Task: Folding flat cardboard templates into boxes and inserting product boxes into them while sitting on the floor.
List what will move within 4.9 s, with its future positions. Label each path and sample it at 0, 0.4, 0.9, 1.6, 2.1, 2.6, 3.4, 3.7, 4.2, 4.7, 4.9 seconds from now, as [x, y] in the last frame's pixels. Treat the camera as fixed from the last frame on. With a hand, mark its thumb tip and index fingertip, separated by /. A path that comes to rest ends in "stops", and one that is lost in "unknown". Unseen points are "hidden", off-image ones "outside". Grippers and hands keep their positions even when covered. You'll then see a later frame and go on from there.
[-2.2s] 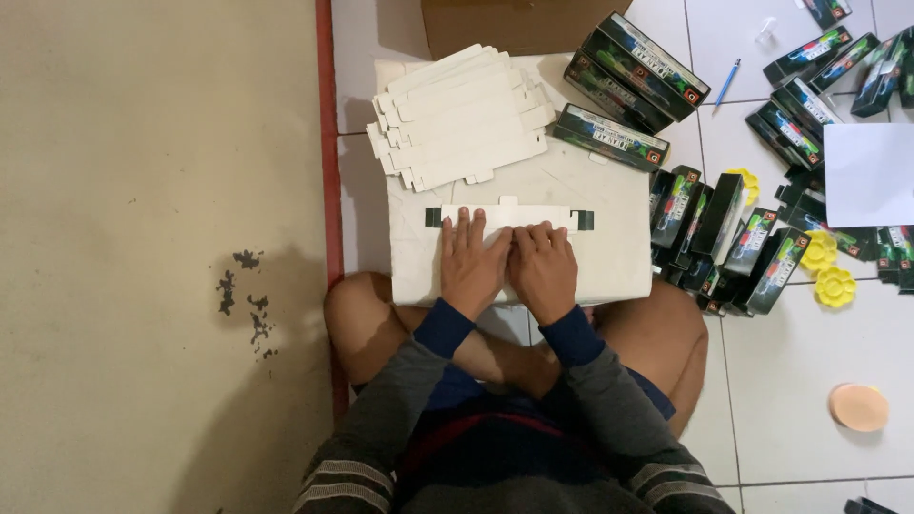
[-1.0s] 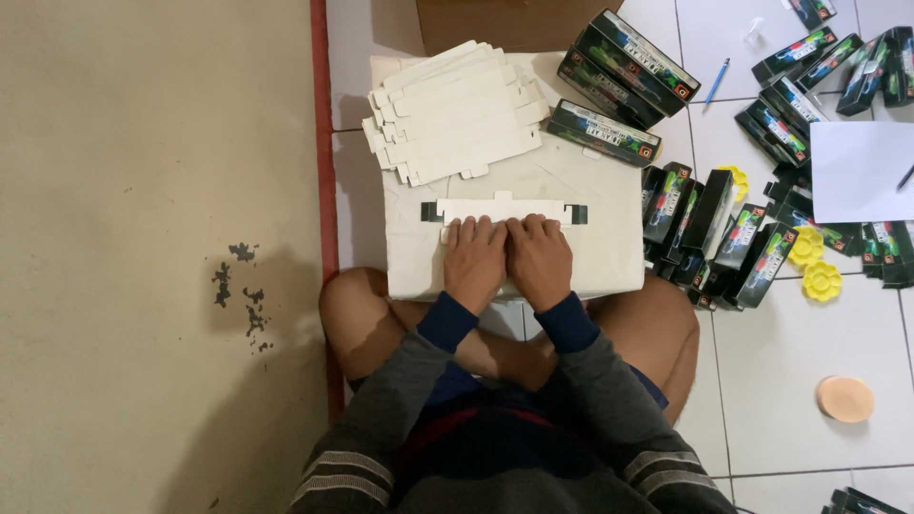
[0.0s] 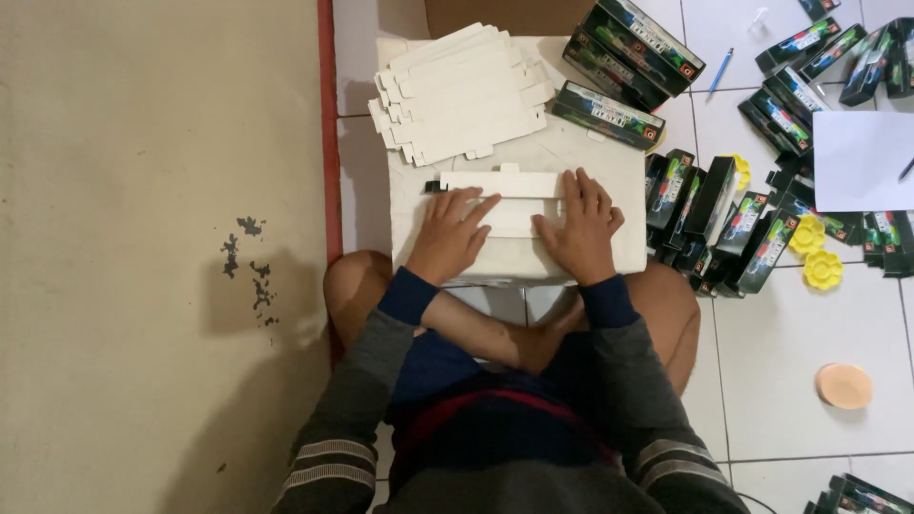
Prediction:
white cardboard box template with black printed side: [508, 203] [508, 206] [509, 202] [507, 200] [507, 208] [509, 203] [509, 212] [514, 212] [511, 209] [520, 175] [518, 192]
left hand: [487, 227]/[499, 196] [453, 199]/[449, 163] [459, 200]/[446, 149] [443, 204]/[461, 187] [469, 230]/[466, 197] [491, 232]/[488, 197] [495, 235]/[500, 193] [496, 237]/[503, 196] [491, 229]/[498, 225] [480, 190]/[484, 199] [483, 208]/[488, 214]
right hand: [537, 216]/[567, 173] [543, 202]/[562, 173] [549, 201]/[574, 165] [568, 204]/[554, 169] [540, 226]/[544, 187] [513, 237]/[525, 198] [507, 235]/[517, 197] [506, 236]/[523, 200] [529, 239]/[527, 214] [584, 180]/[579, 144] [549, 171]/[563, 147]

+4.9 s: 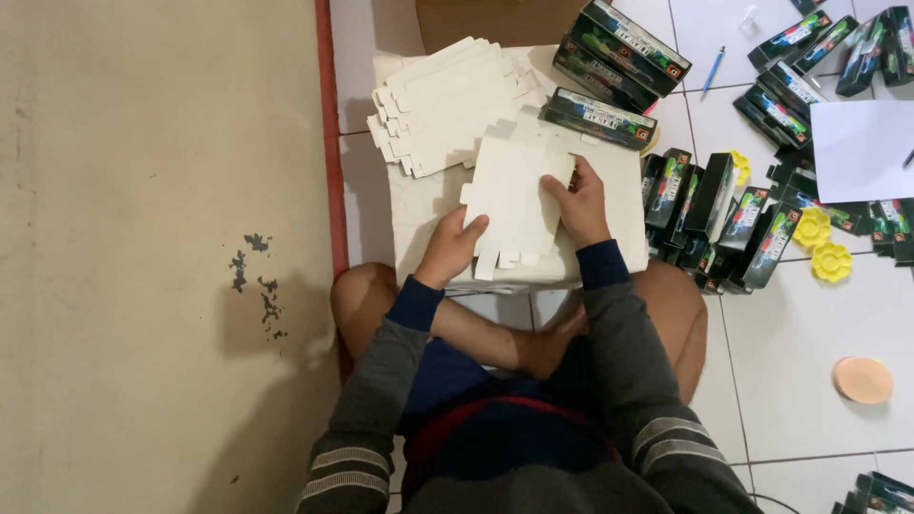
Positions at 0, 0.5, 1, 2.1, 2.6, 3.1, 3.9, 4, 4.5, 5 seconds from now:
white cardboard box template with black printed side: [517, 200] [511, 223] [512, 235] [512, 236] [510, 249] [513, 254] [509, 249] stops
left hand: [483, 217]/[488, 223] [474, 186]/[484, 170] [487, 187]/[475, 164] [478, 183]/[483, 183] [485, 199]/[496, 193] [505, 211]/[502, 202] [502, 220]/[505, 193] [503, 218]/[508, 194] [504, 208]/[502, 187] [497, 212]/[501, 186]
right hand: [546, 178]/[558, 154] [543, 190]/[549, 172] [544, 183]/[548, 163] [538, 183]/[543, 173] [532, 198]/[527, 190] [534, 203]/[526, 198] [517, 224]/[518, 199] [516, 225]/[518, 199] [514, 216]/[514, 187] [508, 208]/[511, 182]

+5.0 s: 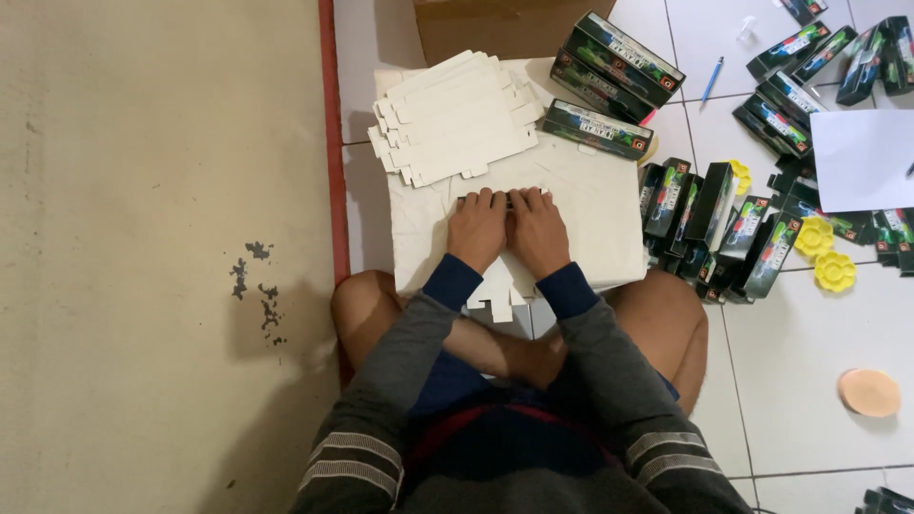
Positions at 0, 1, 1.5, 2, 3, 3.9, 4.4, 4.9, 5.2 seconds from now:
white cardboard box template with black printed side: [506, 251] [506, 255] [506, 254] [507, 253] [508, 255] [534, 237] [520, 237] [513, 241] [518, 246]
left hand: [496, 219]/[500, 194] [495, 221]/[507, 201] [495, 217]/[508, 199] [495, 213]/[506, 198] [497, 224]/[504, 207] [489, 243]/[473, 248] [493, 220]/[501, 186] [481, 216]/[484, 202] [475, 209]/[478, 208]
right hand: [507, 215]/[509, 190] [513, 224]/[514, 203] [506, 220]/[510, 198] [512, 218]/[509, 198] [513, 220]/[516, 199] [519, 249]/[520, 217] [513, 251]/[523, 187] [507, 246]/[516, 198] [511, 249]/[522, 203]

